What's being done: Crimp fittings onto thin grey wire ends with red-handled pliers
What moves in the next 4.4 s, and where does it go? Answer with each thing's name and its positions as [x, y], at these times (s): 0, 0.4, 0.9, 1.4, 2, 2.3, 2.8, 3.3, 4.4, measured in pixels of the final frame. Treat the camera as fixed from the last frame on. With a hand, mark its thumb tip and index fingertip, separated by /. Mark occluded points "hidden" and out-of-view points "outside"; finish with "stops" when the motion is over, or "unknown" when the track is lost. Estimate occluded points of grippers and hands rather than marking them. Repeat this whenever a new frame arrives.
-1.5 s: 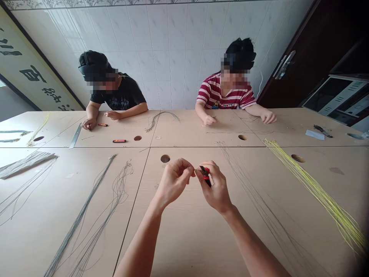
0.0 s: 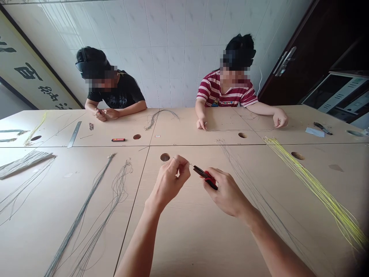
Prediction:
red-handled pliers: [206, 176] [206, 176] [207, 176] [207, 176] [211, 176] [212, 178] stops
thin grey wire: [191, 165] [192, 165] [192, 165] [193, 166] [195, 170] [195, 174] [196, 179] [196, 178] [190, 178]
left hand: [186, 166]/[186, 170] [188, 168]/[189, 172] [187, 170]/[191, 172] [188, 170]/[190, 172] [191, 174]/[196, 173] [188, 176]/[193, 178] [187, 180]/[183, 186] [188, 177]/[182, 183] [178, 173]/[172, 179]
right hand: [205, 180]/[204, 184] [205, 180]/[205, 184] [206, 180]/[208, 184] [207, 180]/[211, 184] [214, 180]/[216, 184] [217, 180]/[216, 184] [219, 183]/[219, 188] [217, 183]/[216, 186] [221, 180]/[220, 184]

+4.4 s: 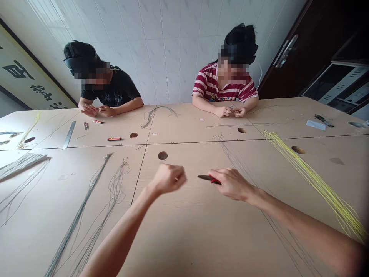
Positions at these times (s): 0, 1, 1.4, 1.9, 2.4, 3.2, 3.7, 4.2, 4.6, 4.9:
red-handled pliers: [210, 178] [201, 180] [204, 177] [209, 173] [211, 177] [208, 179] stops
left hand: [174, 173]/[168, 179] [179, 177]/[170, 189] [180, 177]/[178, 190] [188, 178]/[188, 178] [185, 175]/[184, 181] [189, 177]/[190, 179] [190, 176]/[188, 180] [190, 177]/[190, 180] [189, 177]/[189, 180] [189, 178]/[188, 182]
right hand: [220, 178]/[218, 182] [188, 181]/[192, 189] [190, 184]/[198, 190] [193, 177]/[199, 186] [200, 177]/[201, 181] [198, 178]/[205, 186] stops

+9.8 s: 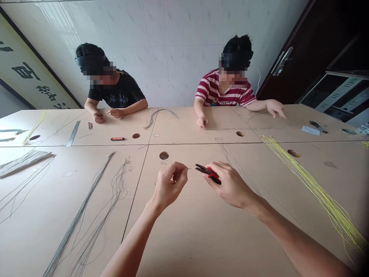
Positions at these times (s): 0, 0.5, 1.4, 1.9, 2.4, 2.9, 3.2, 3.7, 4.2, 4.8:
red-handled pliers: [209, 173] [206, 177] [208, 177] [209, 184] [209, 187] [210, 188] [210, 189] [210, 184] [211, 178] [208, 178]
thin grey wire: [190, 169] [190, 170] [192, 171] [193, 182] [193, 184] [193, 186] [194, 186] [194, 182] [191, 176] [195, 176]
left hand: [184, 171]/[184, 176] [184, 174]/[188, 178] [189, 175]/[193, 173] [188, 181]/[180, 189] [187, 177]/[176, 185] [185, 177]/[176, 187] [185, 178]/[175, 188] [189, 181]/[187, 187] [189, 176]/[187, 182] [190, 176]/[192, 179]
right hand: [206, 175]/[210, 178] [206, 179]/[211, 184] [211, 180]/[213, 185] [216, 186]/[215, 190] [216, 188]/[215, 193] [216, 190]/[214, 193] [215, 191]/[214, 194] [216, 185]/[215, 189] [203, 179]/[201, 178] [198, 178]/[204, 183]

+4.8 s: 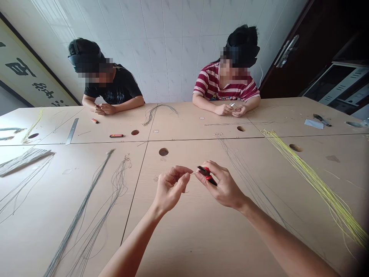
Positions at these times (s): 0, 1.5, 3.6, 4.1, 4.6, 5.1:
red-handled pliers: [207, 175] [205, 170] [216, 163] [212, 178] [208, 179] [212, 185]
thin grey wire: [194, 172] [194, 169] [197, 189] [197, 199] [195, 203] [199, 190]
left hand: [188, 173]/[191, 176] [191, 171]/[191, 174] [121, 244]/[126, 234] [197, 178]/[200, 185] [199, 183]/[198, 187] [200, 175]/[199, 179]
right hand: [197, 174]/[203, 180] [198, 171]/[203, 175] [207, 167]/[209, 169] [205, 181]/[207, 186] [204, 181]/[204, 184] [201, 178]/[194, 178]

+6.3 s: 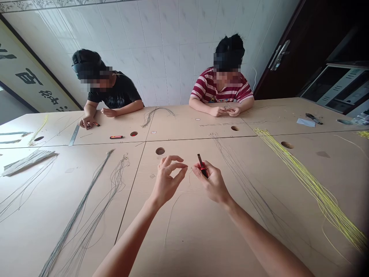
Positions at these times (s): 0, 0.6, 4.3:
left hand: [185, 169]/[188, 171] [186, 171]/[189, 175] [192, 158]/[195, 158]

